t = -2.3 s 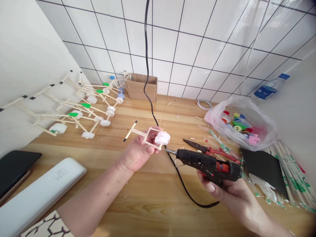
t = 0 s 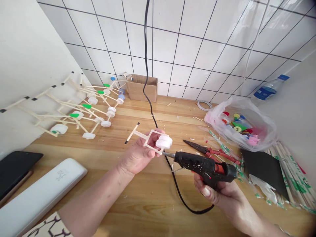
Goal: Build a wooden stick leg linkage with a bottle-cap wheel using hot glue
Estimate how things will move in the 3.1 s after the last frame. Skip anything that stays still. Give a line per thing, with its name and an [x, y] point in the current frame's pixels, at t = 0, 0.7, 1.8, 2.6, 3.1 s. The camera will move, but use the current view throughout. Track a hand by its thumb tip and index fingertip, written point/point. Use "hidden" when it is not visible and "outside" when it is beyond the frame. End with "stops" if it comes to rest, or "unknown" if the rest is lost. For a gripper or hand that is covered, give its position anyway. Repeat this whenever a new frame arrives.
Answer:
wooden stick frame with white bottle-cap wheel: [148, 138] [148, 138] [156, 150] [160, 155] [159, 155]
black hot glue gun: [205, 167] [209, 162] [218, 152] [221, 162] [220, 163]
left hand: [157, 155]/[164, 133] [159, 158]/[162, 134] [170, 167]/[171, 144] [172, 174]/[175, 151] [172, 176]/[174, 151]
right hand: [202, 186]/[196, 185] [205, 181]/[198, 177] [213, 167]/[208, 162] [221, 179]/[213, 173] [218, 181]/[209, 170]

